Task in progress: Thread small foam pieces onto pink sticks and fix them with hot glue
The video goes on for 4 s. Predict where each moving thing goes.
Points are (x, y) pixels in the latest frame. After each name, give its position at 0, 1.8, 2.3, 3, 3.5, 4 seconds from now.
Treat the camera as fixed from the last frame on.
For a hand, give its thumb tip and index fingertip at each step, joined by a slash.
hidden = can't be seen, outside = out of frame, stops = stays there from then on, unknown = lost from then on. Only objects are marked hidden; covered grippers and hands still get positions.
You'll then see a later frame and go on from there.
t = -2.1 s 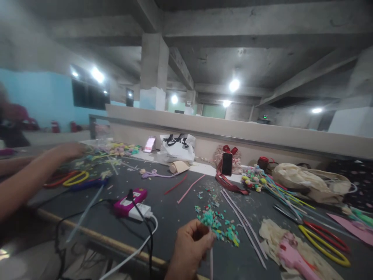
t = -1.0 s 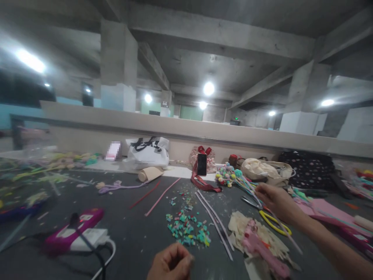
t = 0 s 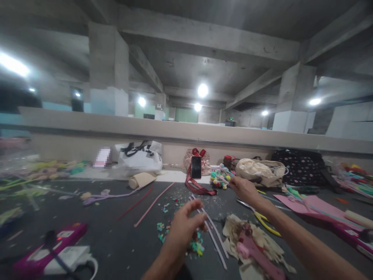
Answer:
lilac stick with foam tip: (262, 196) hidden (259, 200) (242, 200) stops

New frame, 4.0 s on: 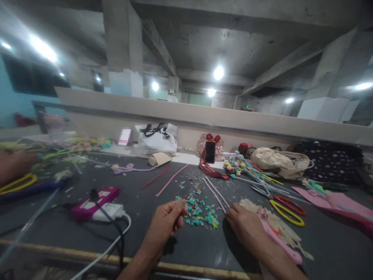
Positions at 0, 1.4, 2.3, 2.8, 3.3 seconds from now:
pile of small foam pieces: (200, 213) (190, 212) (190, 210) (195, 210) (195, 210)
right hand: (231, 216)/(229, 220) (203, 210)/(196, 208) (205, 209)/(201, 209) (211, 201)/(212, 208) (211, 204)/(207, 203)

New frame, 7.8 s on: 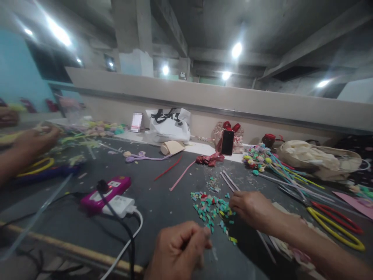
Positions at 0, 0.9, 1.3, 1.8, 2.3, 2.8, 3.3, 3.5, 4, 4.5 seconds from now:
pile of small foam pieces: (212, 209) (209, 218) (213, 213) (226, 225) (226, 225) (226, 225) (226, 225) (214, 212) (209, 202) (211, 198)
left hand: (207, 227)/(208, 253) (194, 215)/(196, 217) (198, 219)/(203, 217) (201, 207)/(205, 199) (208, 211)/(211, 202) (205, 218)/(206, 219) (199, 203)/(198, 212) (195, 202)/(194, 214) (189, 203)/(193, 197) (184, 194)/(191, 193)
right hand: (234, 206)/(235, 212) (230, 218)/(221, 211) (228, 201)/(224, 200) (239, 220)/(232, 217) (229, 203)/(222, 202) (214, 251)/(200, 217) (233, 234)/(228, 238) (225, 212)/(219, 209) (219, 187)/(212, 186) (231, 211)/(229, 214)

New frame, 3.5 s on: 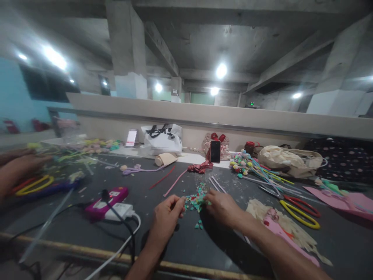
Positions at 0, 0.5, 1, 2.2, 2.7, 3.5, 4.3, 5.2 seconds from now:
pink hot glue gun: (281, 233) (281, 233) (281, 233) (281, 233) (286, 235) (306, 218) (320, 221) (332, 216)
beige rag: (257, 212) (257, 212) (257, 212) (257, 212) (257, 212) (284, 224) (292, 229) (284, 226)
left hand: (184, 198)/(184, 210) (180, 201)/(183, 196) (175, 192)/(182, 193) (196, 218)/(199, 207) (196, 213)/(197, 200) (200, 216)/(200, 204) (279, 236)/(275, 236) (287, 255)/(294, 246)
right hand: (211, 208)/(207, 206) (206, 188)/(201, 188) (215, 205)/(214, 209) (244, 260)/(239, 264) (299, 257)/(292, 243) (319, 230)/(311, 232) (332, 233)/(328, 241) (346, 246)/(333, 236)

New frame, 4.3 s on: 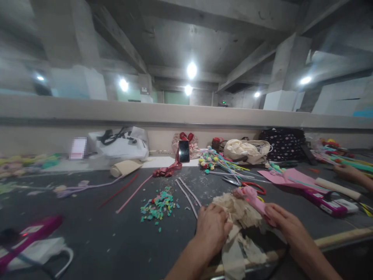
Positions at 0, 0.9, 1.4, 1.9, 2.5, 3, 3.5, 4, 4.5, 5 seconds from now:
pink hot glue gun: (255, 202) (262, 197) (240, 213) (237, 217) (232, 223) stops
beige rag: (238, 215) (230, 214) (216, 212) stops
left hand: (231, 224)/(229, 225) (230, 242)/(237, 231) (168, 241)/(177, 233) (138, 220)/(143, 224) (133, 217)/(139, 217) (132, 218)/(138, 219) (133, 217)/(139, 219) stops
right hand: (266, 209)/(265, 217) (272, 217)/(266, 212) (248, 228)/(245, 212) unknown

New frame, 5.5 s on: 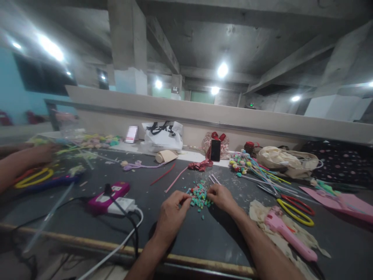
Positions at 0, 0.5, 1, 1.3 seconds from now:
left hand: (189, 199)/(193, 202) (189, 199)/(193, 202) (196, 194)/(198, 195) (199, 193)/(198, 197)
right hand: (210, 195)/(209, 196) (213, 192)/(210, 189) (210, 192)/(208, 192) (202, 196)/(202, 198)

